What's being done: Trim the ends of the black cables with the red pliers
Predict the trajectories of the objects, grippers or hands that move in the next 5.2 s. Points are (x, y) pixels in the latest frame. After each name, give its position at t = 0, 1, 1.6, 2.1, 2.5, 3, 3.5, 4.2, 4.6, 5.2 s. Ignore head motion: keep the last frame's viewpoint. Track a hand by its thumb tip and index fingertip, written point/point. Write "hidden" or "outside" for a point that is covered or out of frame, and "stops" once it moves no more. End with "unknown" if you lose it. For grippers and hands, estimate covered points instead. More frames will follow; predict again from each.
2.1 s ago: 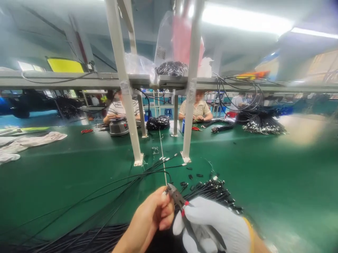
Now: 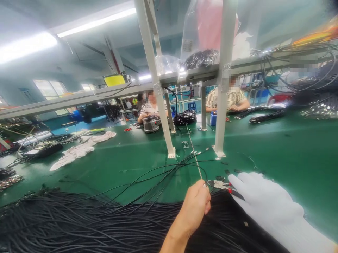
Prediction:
red-handled pliers: (227, 188) (227, 192) (275, 154) (221, 180) (218, 181) (220, 180) (222, 184) (228, 182) (226, 189) (238, 193)
black cable: (185, 165) (187, 156) (194, 162) (190, 161) (189, 161) (190, 163) (185, 164) (189, 164) (186, 162) (182, 165)
left hand: (208, 185)/(205, 197) (210, 180)/(208, 197) (216, 181)/(212, 199) (214, 179)/(215, 182) (213, 178)/(216, 181) (217, 180)/(217, 183) (213, 187)/(214, 187) (221, 183)/(220, 187) (220, 188)/(217, 192) (211, 176)/(209, 179)
right hand: (233, 186)/(234, 184) (231, 199)/(237, 204) (260, 159)/(265, 174) (219, 187)/(227, 194) (217, 189)/(224, 197) (219, 191)/(218, 193) (216, 195)/(215, 195) (220, 193)/(218, 191) (224, 198)/(221, 199) (240, 198)/(244, 204)

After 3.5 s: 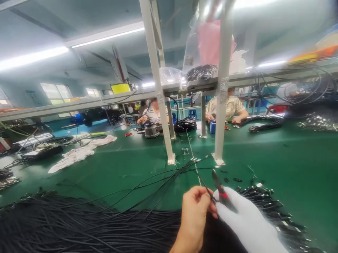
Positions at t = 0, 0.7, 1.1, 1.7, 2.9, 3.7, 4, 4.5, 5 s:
red-handled pliers: (222, 193) (227, 190) (225, 197) (238, 202) (226, 207) (217, 204) (220, 204) (221, 205) (250, 180)
black cable: (185, 171) (189, 171) (186, 168) (183, 171) (177, 177) (170, 180) (173, 180) (175, 176) (182, 179)
left hand: (212, 194)/(213, 195) (221, 191)/(219, 194) (220, 196)/(216, 199) (210, 183)/(209, 186) (202, 184)/(199, 181) (192, 177)/(195, 181) (196, 179)/(197, 185) (174, 168)/(175, 173) (201, 179)/(199, 178)
right hand: (216, 203)/(215, 203) (220, 201)/(218, 199) (223, 206)/(220, 207) (240, 207)/(244, 213) (222, 221)/(231, 241) (216, 207)/(225, 217) (220, 207)/(227, 212) (225, 209)/(224, 206) (241, 182)/(246, 185)

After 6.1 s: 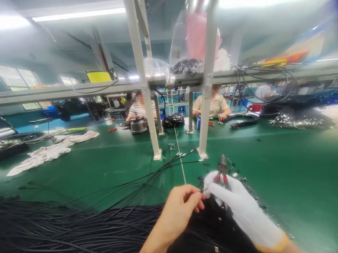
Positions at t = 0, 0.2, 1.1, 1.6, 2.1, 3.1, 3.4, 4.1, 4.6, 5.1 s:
red-handled pliers: (222, 176) (221, 181) (203, 190) (217, 182) (212, 187) (213, 186) (213, 187) (212, 188) (212, 185) (238, 164)
black cable: (182, 190) (181, 188) (183, 186) (179, 185) (184, 193) (185, 192) (186, 193) (183, 194) (181, 191) (163, 151)
left hand: (201, 192)/(207, 204) (203, 190)/(206, 197) (205, 188)/(204, 190) (197, 186)/(197, 190) (197, 188)/(198, 193) (195, 188)/(202, 192) (196, 188)/(202, 195) (195, 188)/(201, 191) (195, 184)/(196, 189) (178, 142)/(180, 138)
right hand: (207, 182)/(207, 186) (207, 183)/(207, 186) (205, 188)/(198, 186) (218, 180)/(212, 167) (218, 183)/(211, 171) (217, 182)/(212, 171) (217, 182)/(211, 173) (215, 184)/(211, 183) (214, 184)/(212, 175) (235, 166)/(235, 162)

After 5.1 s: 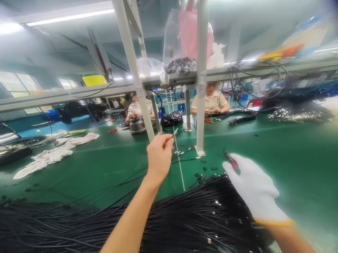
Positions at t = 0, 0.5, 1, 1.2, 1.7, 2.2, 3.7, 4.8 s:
red-handled pliers: (232, 162) (237, 161) (245, 156) (246, 158) (241, 159) (226, 168) (206, 184) (204, 189)
black cable: hidden hidden (179, 182) (185, 189) (181, 168) (172, 167) (146, 161) (146, 159)
left hand: (172, 142)/(175, 138) (185, 193)/(188, 198) (179, 181)/(183, 185) (182, 192)/(185, 195) (177, 167)/(183, 170) (172, 166)/(178, 167) (182, 175)/(182, 178) (183, 177)/(184, 181)
right hand: (229, 164)/(229, 159) (231, 161)/(230, 163) (238, 156)/(236, 162) (238, 157)/(237, 163) (229, 159)/(230, 172) (217, 175)/(212, 174) (209, 183)/(206, 171) (209, 186)/(209, 188)

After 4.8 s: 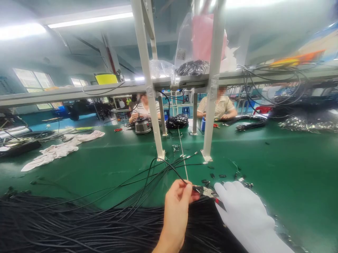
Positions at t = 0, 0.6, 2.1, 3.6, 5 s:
black cable: (154, 160) (152, 160) (153, 158) (168, 163) (161, 163)
left hand: (193, 181)/(193, 186) (196, 187)/(194, 187) (190, 181)/(189, 182) (199, 196)/(199, 197) (195, 193)/(192, 193)
right hand: (219, 194)/(219, 195) (219, 195)/(221, 199) (213, 198)/(215, 193) (214, 201)/(210, 183) (214, 201)/(220, 202)

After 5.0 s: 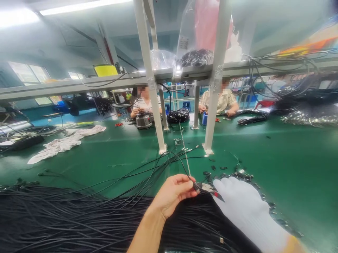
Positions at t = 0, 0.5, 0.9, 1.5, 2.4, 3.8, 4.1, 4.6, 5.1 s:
red-handled pliers: (212, 190) (212, 190) (212, 189) (212, 190) (211, 188) (199, 181) stops
black cable: (164, 155) (160, 153) (159, 152) (159, 152) (155, 151) (143, 156) stops
left hand: (198, 182)/(195, 183) (198, 179)/(193, 181) (199, 178)/(194, 179) (199, 177)/(194, 180) (196, 176)/(192, 179) (185, 178)/(190, 173) (184, 178)/(190, 173) (183, 177)/(189, 171) (188, 176)/(192, 174)
right hand: (215, 191)/(220, 191) (214, 190)/(213, 179) (214, 189)/(215, 181) (214, 189)/(217, 186) (211, 185)/(220, 192) (207, 185)/(210, 184) (207, 181)/(209, 184) (212, 183)/(208, 185) (213, 180)/(210, 184)

